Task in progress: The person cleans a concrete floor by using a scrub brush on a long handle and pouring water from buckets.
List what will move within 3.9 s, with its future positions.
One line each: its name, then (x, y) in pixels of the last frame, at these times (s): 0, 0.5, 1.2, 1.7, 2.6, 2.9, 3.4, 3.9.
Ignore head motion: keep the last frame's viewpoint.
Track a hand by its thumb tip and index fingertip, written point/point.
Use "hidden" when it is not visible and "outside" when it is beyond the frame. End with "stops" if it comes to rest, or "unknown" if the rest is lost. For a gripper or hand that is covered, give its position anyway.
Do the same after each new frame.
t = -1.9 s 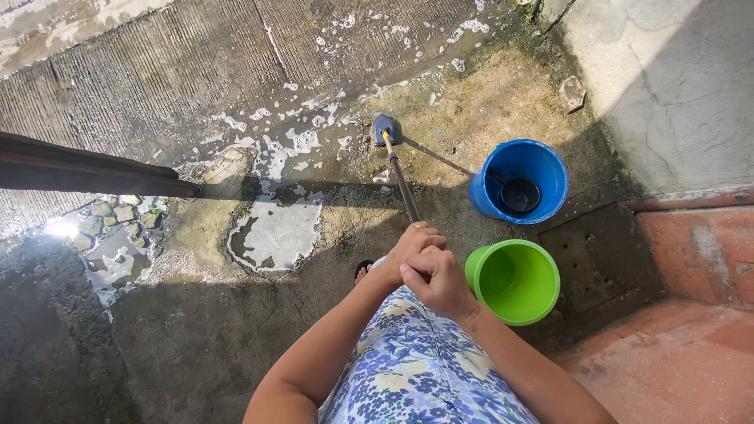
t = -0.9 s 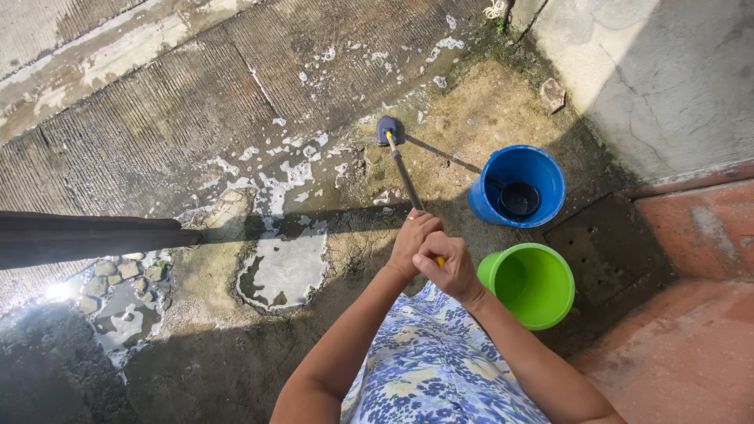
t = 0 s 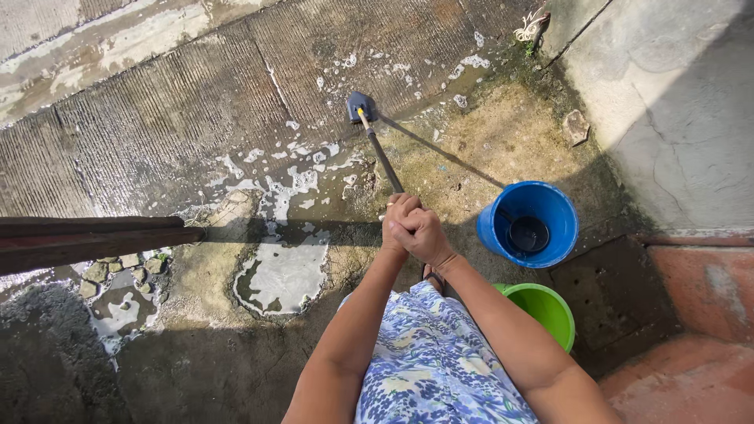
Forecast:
long-handled scrub brush: (377, 147) (365, 123) (379, 154) (402, 160) (430, 162) (444, 179) (462, 149) (471, 145)
left hand: (426, 213)/(419, 215) (409, 186)/(403, 185) (434, 223)/(426, 220) (464, 229)/(462, 223) (468, 242)/(455, 236) (477, 265)/(473, 260) (481, 232)/(482, 228) (481, 214)/(483, 208)
right hand: (392, 224)/(402, 234) (373, 205)/(388, 213) (388, 238)/(399, 247) (426, 233)/(436, 241) (429, 252)/(444, 265) (451, 276)/(464, 292) (459, 234)/(471, 249) (459, 214)/(468, 229)

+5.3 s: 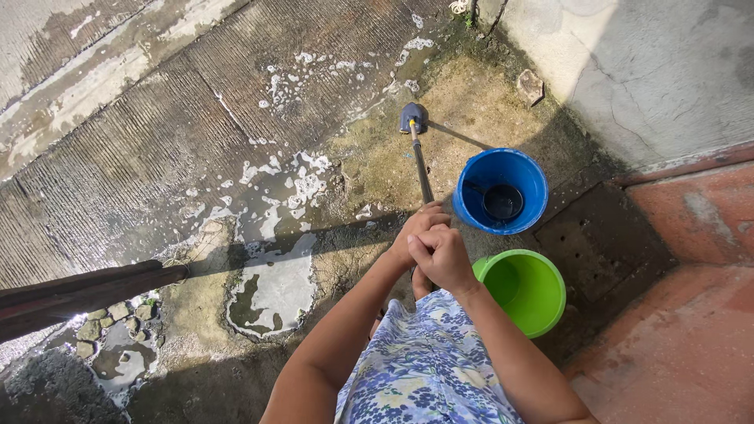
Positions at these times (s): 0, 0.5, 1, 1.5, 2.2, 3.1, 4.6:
long-handled scrub brush: (419, 159) (435, 162) (404, 175) (360, 198) (328, 193) (321, 214) (405, 170)
left hand: (446, 231)/(441, 231) (466, 246)/(455, 242) (453, 242)/(446, 243) (411, 256)/(409, 254) (384, 252)/(380, 251) (376, 263)/(373, 262) (442, 245)/(435, 241)
right hand: (412, 240)/(421, 251) (428, 253)/(438, 265) (424, 259)/(433, 272) (377, 286)/(394, 297) (336, 288)/(351, 292) (336, 306)/(356, 314) (409, 261)/(426, 273)

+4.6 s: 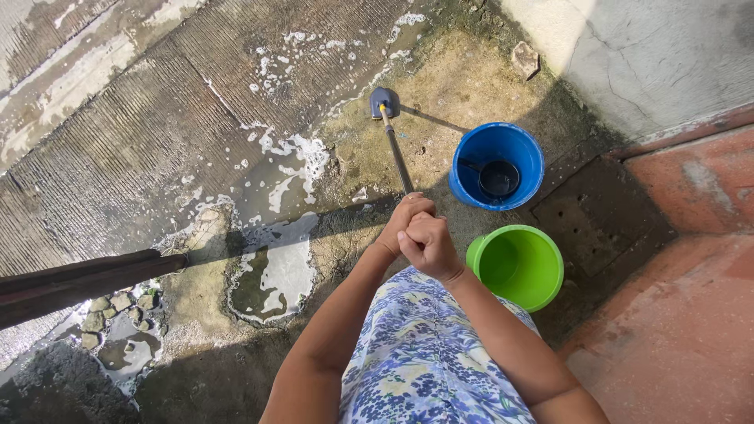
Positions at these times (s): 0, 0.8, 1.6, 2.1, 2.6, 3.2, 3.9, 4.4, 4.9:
long-handled scrub brush: (394, 144) (406, 138) (403, 120) (404, 117) (404, 114) (379, 156) (350, 211) (348, 208) (405, 164)
left hand: (433, 220)/(426, 217) (447, 208)/(438, 207) (439, 192)/(428, 190) (436, 195)/(425, 195) (444, 184)/(438, 182) (437, 239)/(426, 240) (438, 289)/(426, 288) (421, 283)/(413, 286) (466, 249)/(458, 250)
right hand: (398, 235)/(416, 247) (408, 214)/(420, 228) (400, 197)/(411, 208) (399, 202)/(411, 214) (410, 196)/(420, 206) (400, 264)/(419, 274) (396, 329)/(425, 334) (383, 327)/(408, 334) (434, 265)/(451, 278)

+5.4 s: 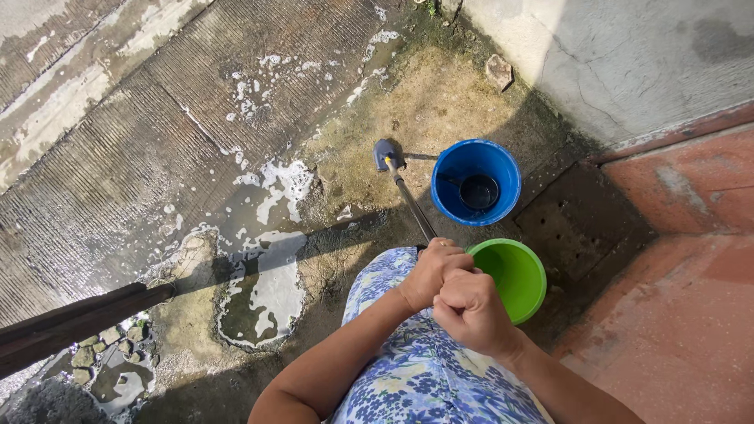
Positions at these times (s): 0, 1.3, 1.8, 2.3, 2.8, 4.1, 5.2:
long-handled scrub brush: (406, 196) (392, 255) (410, 218) (427, 160) (445, 110) (482, 100) (386, 110)
left hand: (467, 277)/(462, 274) (431, 334)/(415, 330) (439, 303)/(430, 299) (456, 251)/(443, 247) (474, 199)/(460, 199) (493, 191)/(473, 183) (437, 197)/(430, 197)
right hand: (439, 300)/(463, 314) (391, 380)/(376, 371) (415, 339)/(410, 343) (437, 275)/(435, 280) (462, 214)/(462, 221) (480, 196)/(478, 205) (439, 210)/(439, 215)

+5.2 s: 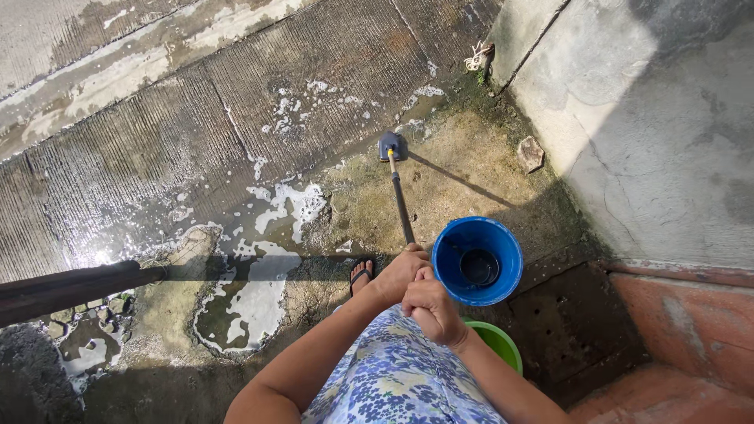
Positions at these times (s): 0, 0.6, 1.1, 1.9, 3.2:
long-handled scrub brush: (398, 192) (334, 140) (308, 138) (280, 168) (255, 150)
left hand: (427, 281)/(420, 279) (375, 216)/(371, 213) (368, 205)/(363, 204) (354, 229)/(350, 227) (327, 208)/(320, 207)
right hand: (417, 312)/(415, 317) (345, 224)/(346, 227) (332, 204)/(349, 218) (301, 237)/(323, 248) (271, 219)/(286, 228)

